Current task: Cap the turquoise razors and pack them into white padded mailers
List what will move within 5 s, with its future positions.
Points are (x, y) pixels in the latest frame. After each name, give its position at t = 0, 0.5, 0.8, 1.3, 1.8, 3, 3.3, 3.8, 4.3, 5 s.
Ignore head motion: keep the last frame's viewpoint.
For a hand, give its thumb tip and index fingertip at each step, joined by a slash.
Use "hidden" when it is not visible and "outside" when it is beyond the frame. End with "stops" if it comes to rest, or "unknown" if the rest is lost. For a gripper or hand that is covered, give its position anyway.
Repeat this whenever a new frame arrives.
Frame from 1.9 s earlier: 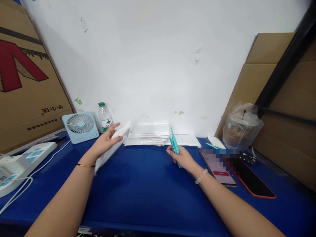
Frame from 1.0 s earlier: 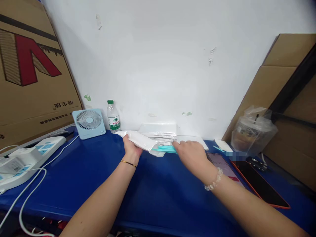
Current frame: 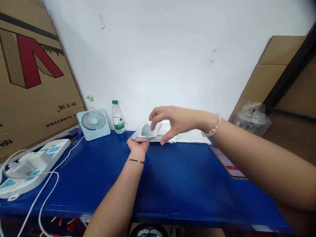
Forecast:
white padded mailer: (146, 133) (143, 137) (173, 108) (215, 116) (193, 134) (146, 135) (157, 130) (140, 127) (134, 129) (137, 144)
bunch of turquoise razors: hidden hidden hidden hidden hidden hidden (179, 156) (180, 145) (189, 166) (189, 166)
left hand: (135, 134)/(138, 126) (136, 130)/(142, 126) (142, 123)/(152, 120) (147, 125)/(155, 122) (140, 127)/(146, 125) (146, 126)/(146, 125) (172, 130)/(168, 126) (151, 125)/(149, 121) (134, 122)/(136, 121) (141, 138)/(131, 128)
right hand: (158, 137)/(155, 131) (154, 142)/(152, 138) (200, 113)/(195, 110) (236, 114)/(232, 110) (205, 130)/(205, 131) (180, 141)/(174, 140) (177, 144)/(172, 144) (184, 138)/(184, 143) (188, 142)/(188, 149) (165, 151)/(170, 153)

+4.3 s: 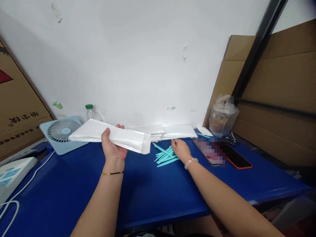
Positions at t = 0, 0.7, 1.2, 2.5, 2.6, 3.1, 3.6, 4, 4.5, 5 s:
white padded mailer: (111, 136) (119, 150) (121, 158) stops
turquoise razor: hidden (148, 149) (164, 141) (163, 149) (163, 152) (165, 151) (165, 151) hidden hidden hidden
clear razor cap: hidden hidden (167, 137) (178, 146) (177, 148) (178, 149) (179, 149) (179, 149) (179, 149) hidden
left hand: (110, 129)/(113, 127) (122, 144)/(111, 134) (162, 150)/(163, 148) (157, 153)/(161, 150) (158, 152)/(161, 149) (162, 158)/(161, 159) (160, 155)/(161, 151) (166, 154)/(166, 154) (158, 154)/(161, 151) (166, 159)/(166, 158)
right hand: (173, 140)/(173, 147) (151, 152)/(155, 154) (162, 144)/(163, 143) (178, 146)/(178, 145) (179, 147)/(178, 147) (173, 157)/(175, 157) (183, 152)/(183, 151) (181, 157)/(182, 156) (182, 152)/(184, 150) (178, 157)/(179, 158)

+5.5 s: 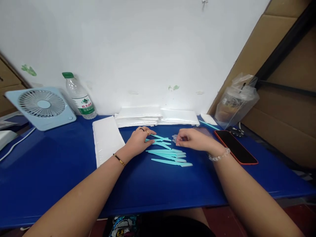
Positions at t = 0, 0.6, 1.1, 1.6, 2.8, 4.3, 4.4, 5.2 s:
turquoise razor: (172, 163) (172, 163) (172, 163) (172, 163) (172, 163) (169, 152) (165, 146) (156, 130)
left hand: (154, 140)/(156, 134) (160, 143)/(156, 146) (157, 143)/(158, 139) (156, 141)/(156, 145) (155, 142)/(153, 144) (164, 154)/(164, 155) (161, 148)/(161, 150) (152, 133)/(152, 134)
right hand: (178, 144)/(178, 144) (175, 142)/(177, 142) (180, 154)/(180, 151) (177, 140)/(179, 140) (178, 140)/(178, 143) (176, 154)/(176, 154) (174, 147)/(173, 148) (178, 125)/(178, 129)

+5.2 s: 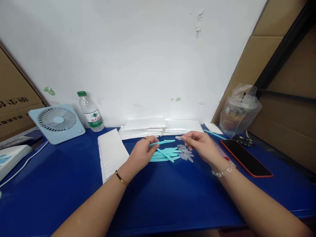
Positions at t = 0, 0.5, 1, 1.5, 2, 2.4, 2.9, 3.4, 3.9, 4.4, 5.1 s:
turquoise razor: (162, 142) (165, 148) (168, 139) (169, 148) hidden hidden hidden hidden hidden hidden hidden
turquoise razor: hidden hidden hidden hidden hidden hidden hidden (169, 152) (169, 142) stops
clear razor cap: (179, 138) (173, 146) (176, 138) hidden hidden hidden hidden hidden hidden hidden hidden
clear razor cap: hidden hidden hidden hidden hidden hidden hidden (183, 150) (183, 136) (182, 139) (179, 141)
left hand: (158, 145)/(158, 146) (162, 150)/(164, 151) (159, 152)/(163, 147) (160, 151)/(159, 152) (158, 146)/(158, 149) (160, 147)/(159, 150) (162, 155)/(160, 155) (161, 153)/(158, 155) (159, 146)/(156, 148) (158, 145)/(156, 147) (162, 155)/(160, 156)
right hand: (183, 137)/(184, 140) (177, 146)/(178, 149) (180, 137)/(179, 139) (183, 147)/(183, 147) (182, 143)/(181, 145) (178, 145)/(177, 148) (182, 142)/(181, 144) (185, 150)/(187, 150) (186, 136)/(186, 138) (184, 138)/(184, 141) (183, 148)/(184, 148)

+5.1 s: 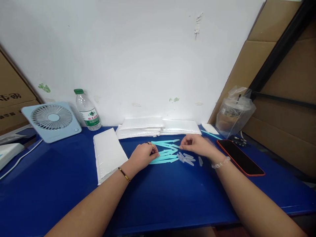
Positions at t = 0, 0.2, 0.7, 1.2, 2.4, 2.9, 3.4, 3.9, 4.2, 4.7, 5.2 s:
turquoise razor: hidden hidden hidden hidden hidden hidden hidden (165, 155) (163, 146) (164, 143) (168, 146)
clear razor cap: hidden hidden hidden hidden hidden hidden hidden (193, 154) (184, 141) (175, 138) (175, 141)
left hand: (159, 154)/(157, 156) (160, 156)/(157, 156) (159, 156)/(157, 158) (156, 148)/(154, 153) (155, 153)/(154, 155) (156, 151)/(155, 153) (158, 150)/(157, 153) (158, 157)/(157, 157) (157, 149)/(156, 150) (157, 145)/(159, 147) (160, 146)/(161, 150)
right hand: (180, 148)/(181, 148) (180, 158)/(180, 156) (181, 143)/(179, 141) (181, 147)/(180, 147) (183, 149)/(184, 150) (177, 150)/(176, 150) (175, 150)/(173, 151) (193, 153)/(192, 152) (183, 140)/(182, 137) (179, 138)/(180, 138) (177, 140)/(178, 140)

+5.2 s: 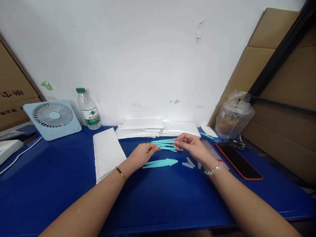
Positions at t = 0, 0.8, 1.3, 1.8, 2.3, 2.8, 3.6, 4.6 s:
turquoise razor: hidden hidden (162, 161) (166, 155) (167, 155) (170, 149) hidden hidden
turquoise razor: hidden hidden hidden (162, 166) (162, 166) (165, 166) (165, 151) (166, 153)
clear razor cap: hidden hidden (190, 162) (178, 151) (173, 154) hidden hidden hidden
clear razor cap: (188, 165) (188, 165) (188, 165) (188, 165) (188, 165) (188, 165) (177, 146) (173, 152)
left hand: (159, 147)/(161, 151) (160, 147)/(158, 153) (160, 157)/(158, 152) (157, 156)/(155, 159) (159, 155)/(157, 157) (163, 171)/(160, 165) (159, 150)/(154, 156) (162, 151)/(160, 153)
right hand: (177, 142)/(177, 142) (175, 144)/(175, 144) (179, 145)/(179, 145) (180, 155)/(180, 156) (175, 156)/(173, 155) (184, 160)/(184, 157) (182, 146)/(179, 147) (176, 151)/(172, 152)

